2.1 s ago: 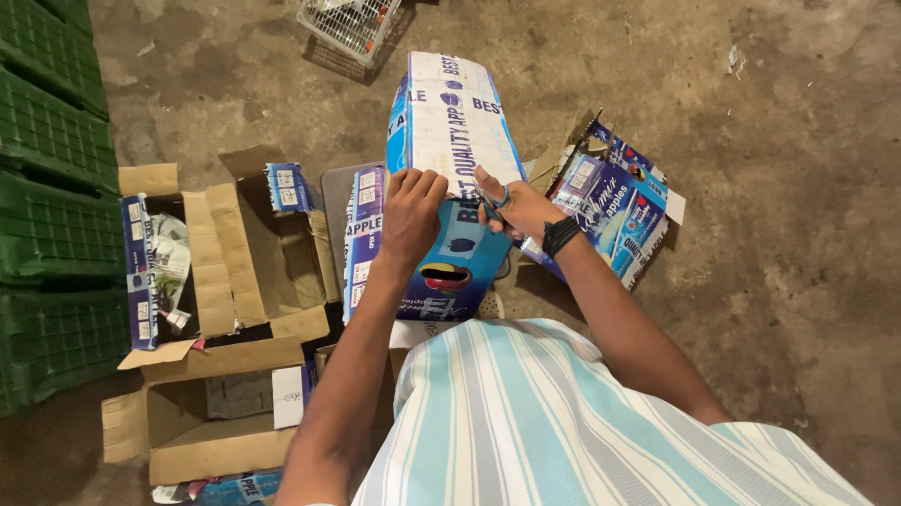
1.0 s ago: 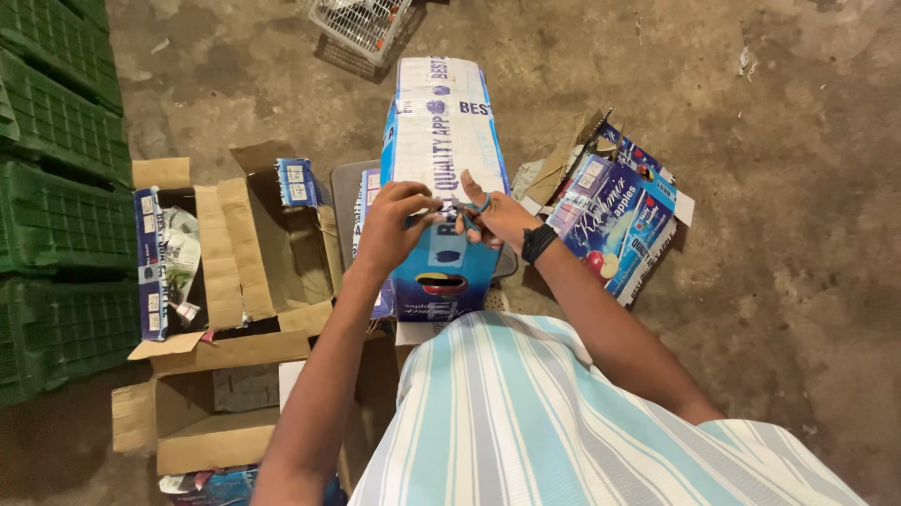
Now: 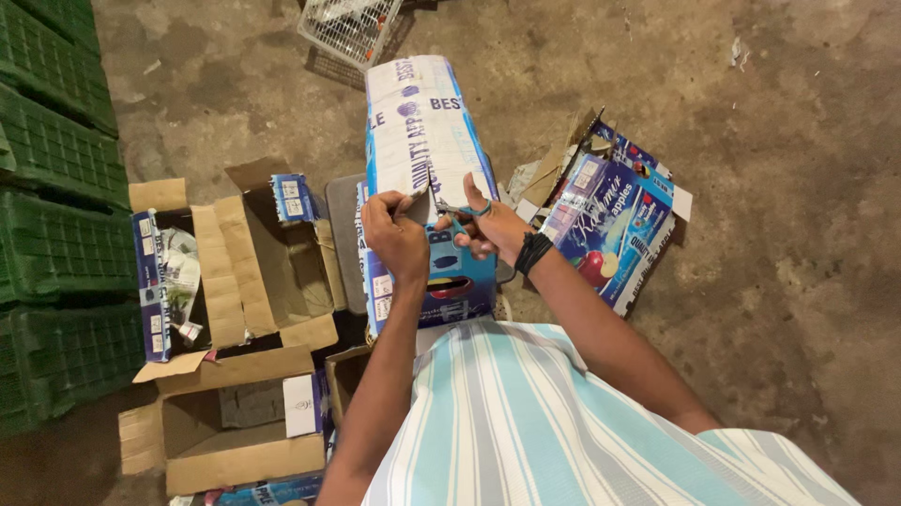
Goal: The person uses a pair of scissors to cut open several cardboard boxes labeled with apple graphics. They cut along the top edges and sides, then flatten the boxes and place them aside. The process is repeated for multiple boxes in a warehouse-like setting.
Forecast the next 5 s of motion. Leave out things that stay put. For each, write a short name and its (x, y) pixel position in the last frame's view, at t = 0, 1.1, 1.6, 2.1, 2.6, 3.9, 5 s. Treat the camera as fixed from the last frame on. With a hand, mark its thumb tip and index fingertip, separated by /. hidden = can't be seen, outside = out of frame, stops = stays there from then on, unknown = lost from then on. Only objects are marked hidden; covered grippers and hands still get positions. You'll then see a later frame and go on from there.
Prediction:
blue-handled scissors: (456, 212) (456, 197) (459, 201) (474, 190) (498, 204) (491, 187) (485, 190)
blue apple box with white taped flaps: (428, 194) (447, 201) (446, 206) (460, 199) (455, 195) (461, 205) (481, 211)
left hand: (401, 201)/(400, 203) (411, 236)/(410, 237) (428, 244)/(426, 245) (448, 258)/(454, 250) (440, 247)/(437, 246) (424, 248)/(417, 219) (407, 235)/(410, 239)
right hand: (472, 170)/(442, 231) (450, 151)/(470, 201) (434, 183)/(471, 208) (446, 182)/(481, 204) (479, 213)/(482, 188) (469, 185)/(469, 190) (466, 203)/(468, 179)

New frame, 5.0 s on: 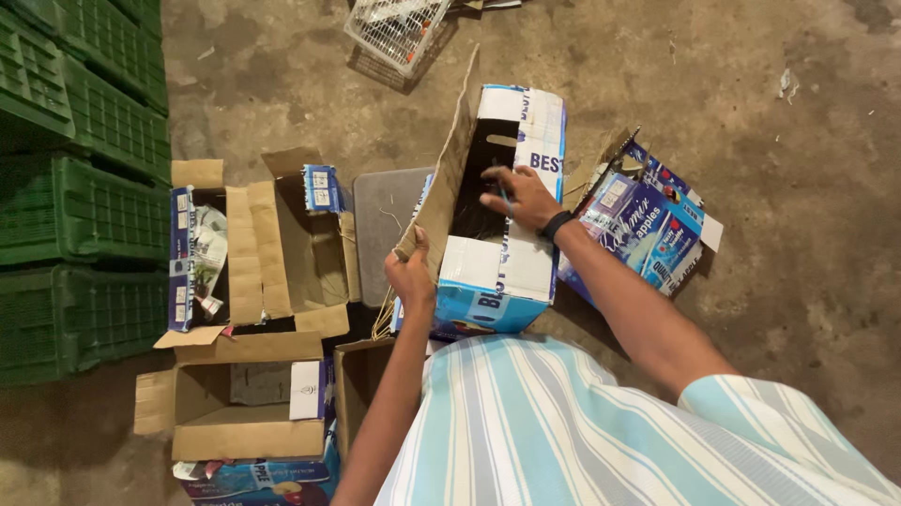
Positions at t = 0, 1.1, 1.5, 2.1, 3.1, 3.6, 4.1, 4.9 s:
blue-handled scissors: (503, 191) (426, 196) (392, 244) (512, 308) (531, 217) (562, 206) (512, 262) (518, 261)
blue apple box with white taped flaps: (496, 211) (479, 201) (446, 249) (431, 229) (432, 240) (442, 244) (449, 258) (482, 255)
left hand: (421, 227)/(424, 232) (573, 182)/(568, 142) (543, 242)/(528, 197) (479, 240)/(470, 190) (476, 270)/(481, 229) (493, 269)/(514, 246) (527, 314)/(531, 307) (404, 237)/(396, 232)
right hand: (482, 202)/(487, 178) (409, 197)/(436, 186) (374, 249)/(394, 224) (509, 342)/(508, 309) (524, 193)/(544, 248) (543, 203)/(555, 221) (509, 270)/(485, 251) (505, 277)/(521, 255)

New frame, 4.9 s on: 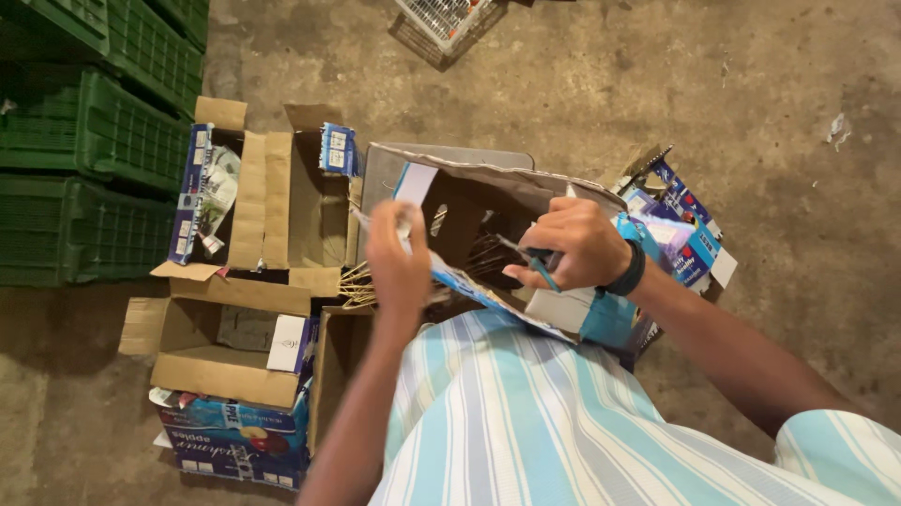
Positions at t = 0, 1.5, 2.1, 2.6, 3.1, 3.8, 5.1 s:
blue-handled scissors: (528, 259) (511, 366) (638, 166) (580, 312) (560, 297) (429, 350) hidden
blue apple box with white taped flaps: (493, 246) (483, 265) (458, 304) (450, 334) (433, 323) (415, 314) (517, 180)
left hand: (418, 213)/(411, 206) (348, 170)/(361, 152) (476, 255)/(479, 253) (439, 317)/(441, 317) (420, 292)/(425, 284) (532, 203)/(511, 224) (338, 64)/(340, 41)
right hand: (511, 273)/(532, 253) (521, 426)/(505, 394) (631, 204)/(574, 184) (556, 338)/(535, 279) (537, 314)/(516, 277) (445, 367)/(425, 361) (621, 207)/(631, 188)

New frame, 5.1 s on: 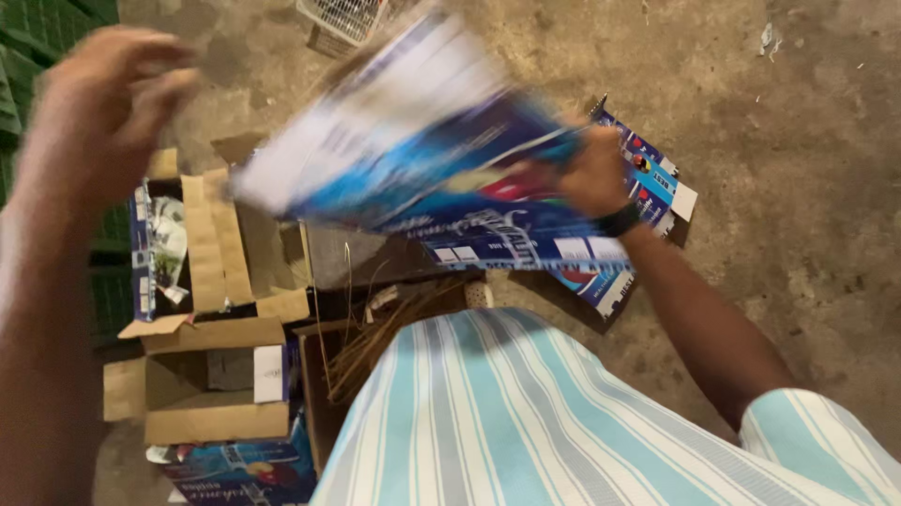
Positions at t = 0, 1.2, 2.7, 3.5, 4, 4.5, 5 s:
blue-handled scissors: hidden hidden (429, 290) (452, 326) (492, 328) (530, 331) (565, 333)
blue apple box with white taped flaps: (443, 162) (634, 198) (612, 206) stops
bunch of dry straw: (377, 337) (377, 337) (377, 337) (408, 353) (470, 264) (546, 190) (485, 196)
left hand: (185, 86)/(183, 63) (360, 395)/(359, 378) (348, 346)/(355, 366) (394, 364)/(384, 356) (472, 304)/(466, 301) (569, 219)/(543, 214) (339, 339)/(338, 344)
right hand: (521, 162)/(527, 141) (618, 274)/(628, 255) (415, 282)/(417, 293) (437, 332)/(439, 327) (487, 321)/(493, 323) (527, 327)/(530, 339) (547, 320)/(544, 332)

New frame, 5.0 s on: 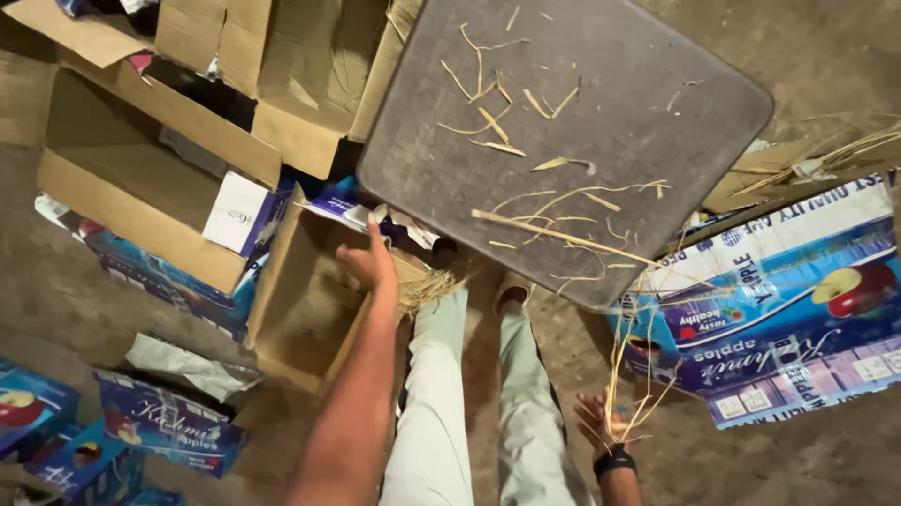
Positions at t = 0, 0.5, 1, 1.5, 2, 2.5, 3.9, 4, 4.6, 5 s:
blue-handled scissors: (614, 422) (692, 396) (828, 352) outside hidden hidden hidden hidden hidden hidden
blue apple box with torn label: (324, 295) (331, 295) (224, 333) outside hidden hidden hidden hidden hidden hidden
left hand: (367, 224)/(362, 228) (339, 290)/(325, 293) (125, 477)/(117, 434) outside outside (543, 401)/(556, 335) unknown
right hand: (609, 393)/(589, 390) (744, 374)/(722, 379) (874, 327)/(814, 310) (867, 408)/(753, 376) unknown

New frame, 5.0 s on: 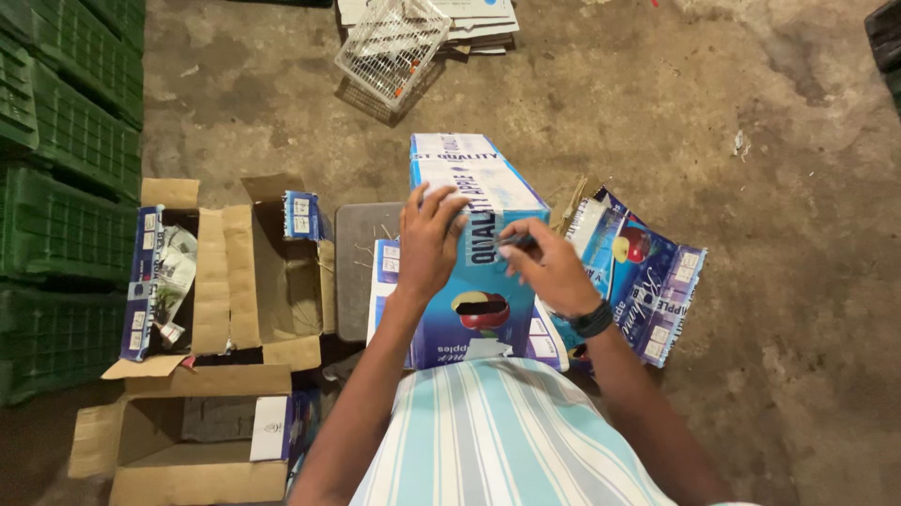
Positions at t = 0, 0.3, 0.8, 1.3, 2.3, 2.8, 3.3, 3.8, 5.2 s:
blue-handled scissors: (515, 243) (479, 226) (468, 221) (461, 215) (547, 224) (541, 213) (537, 207) (501, 211) (549, 202)
left hand: (462, 219)/(465, 203) (479, 229)/(475, 216) (461, 211)/(459, 205) (458, 201)/(453, 206) (462, 221)/(463, 211) (466, 238)/(467, 217) (466, 239)/(461, 205) (460, 225)/(452, 190) (467, 222)/(457, 214)
right hand: (505, 251)/(505, 239) (473, 238)/(480, 223) (463, 247)/(469, 207) (457, 233)/(471, 187) (560, 243)/(563, 219) (550, 230)/(552, 207) (541, 225)/(542, 205) (503, 235)/(503, 207) (527, 223)/(543, 176)

